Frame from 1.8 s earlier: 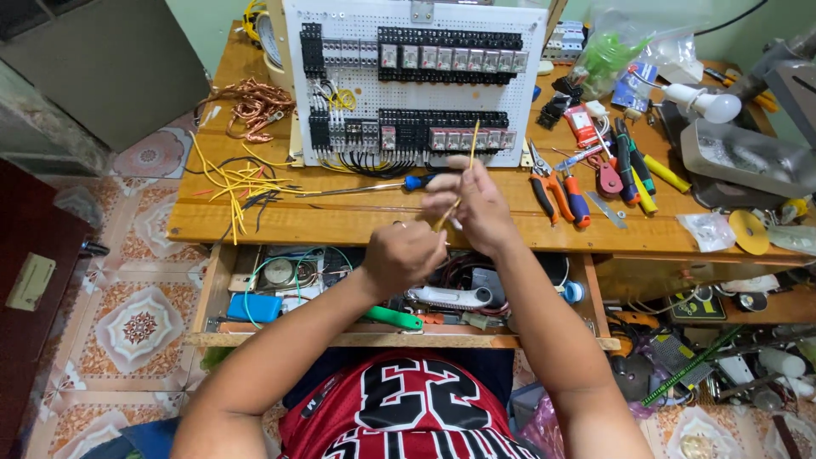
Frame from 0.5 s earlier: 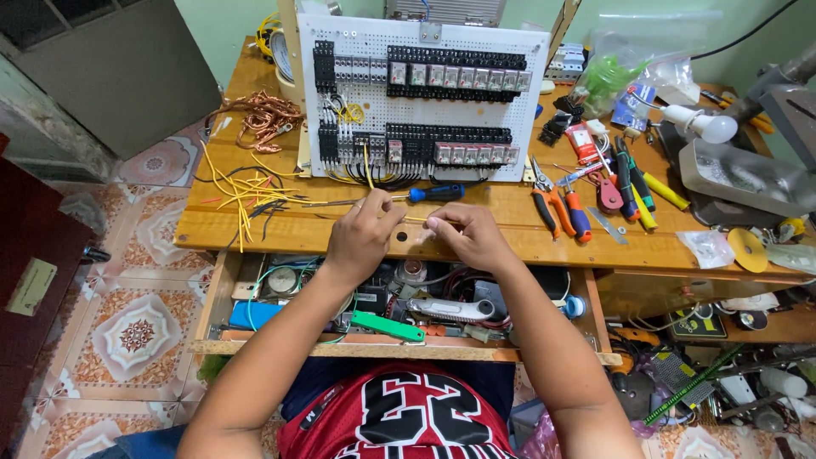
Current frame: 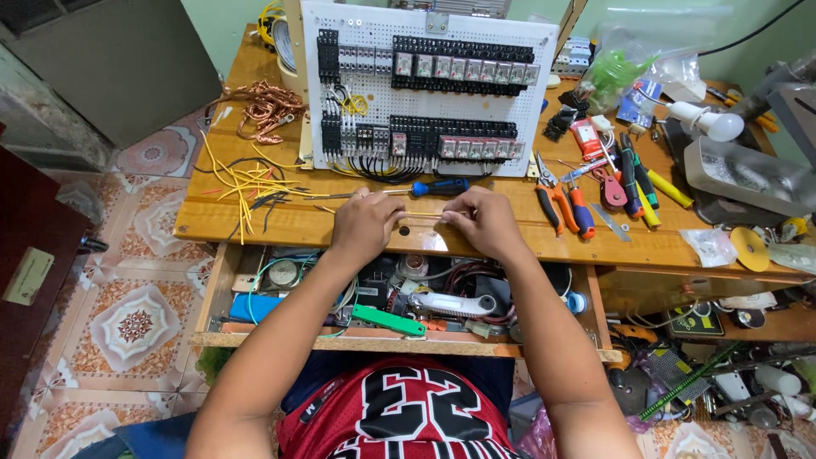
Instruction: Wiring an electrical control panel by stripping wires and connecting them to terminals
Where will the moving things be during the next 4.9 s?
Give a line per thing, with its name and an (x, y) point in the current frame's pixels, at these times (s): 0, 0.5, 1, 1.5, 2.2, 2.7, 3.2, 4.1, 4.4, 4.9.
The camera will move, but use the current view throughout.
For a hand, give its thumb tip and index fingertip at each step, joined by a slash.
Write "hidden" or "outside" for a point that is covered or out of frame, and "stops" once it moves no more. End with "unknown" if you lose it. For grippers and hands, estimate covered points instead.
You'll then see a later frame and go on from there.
white utility knife: (453, 303) (453, 303) (453, 303) (437, 299) (439, 214) hidden hidden hidden hidden (415, 218)
right hand: (445, 215)/(444, 207) (450, 225)/(451, 219) (432, 276)/(428, 262) (440, 313)/(419, 291) (443, 223)/(425, 202) (430, 224)/(411, 215) (430, 223)/(412, 215) (431, 225)/(415, 217) (434, 226)/(418, 217) (424, 222)/(408, 211)

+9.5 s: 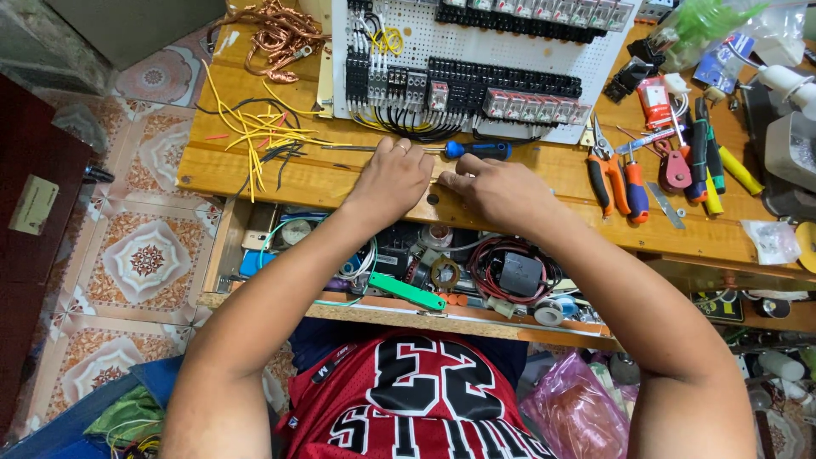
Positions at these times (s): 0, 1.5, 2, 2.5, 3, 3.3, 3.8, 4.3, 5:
yellow insulated wire: (431, 180) (429, 177) (431, 176) (421, 166) (462, 168) (514, 195) (486, 184) (503, 147) (334, 121)
white utility knife: hidden hidden hidden (494, 182) (472, 242) (459, 277) stops
left hand: (426, 173)/(421, 172) (431, 174)/(420, 175) (430, 173)/(423, 176) (413, 162)/(409, 162) (449, 169)/(441, 168) (488, 178)/(483, 182) (468, 179)/(468, 177) (449, 126)/(451, 120) (430, 193)/(418, 193)
right hand: (462, 199)/(447, 181) (465, 192)/(444, 174) (468, 192)/(451, 177) (483, 203)/(474, 191) (439, 279)/(429, 258) (480, 198)/(476, 162) (484, 211)/(486, 227) (519, 234)/(515, 243) (326, 136)/(324, 107)

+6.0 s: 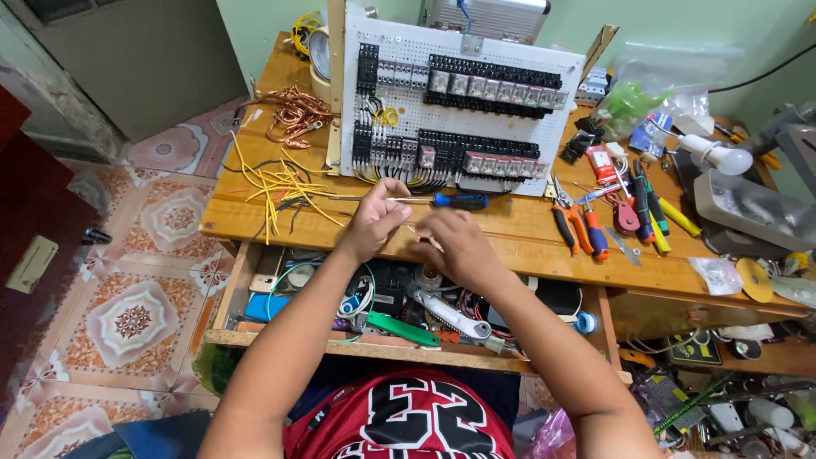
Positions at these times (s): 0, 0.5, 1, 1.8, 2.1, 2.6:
thin bare copper wire: (413, 227) (423, 237) (441, 247) hidden hidden hidden
left hand: (408, 211)/(407, 193) (409, 217)/(416, 202) (405, 217)/(412, 205) (409, 214)/(415, 204) (395, 193)/(399, 184) (399, 192)/(398, 187)
right hand: (413, 246)/(416, 230) (433, 250)/(433, 260) (475, 270)/(484, 283) (296, 170)/(297, 167) (284, 172)/(273, 151) (404, 210)/(393, 172)

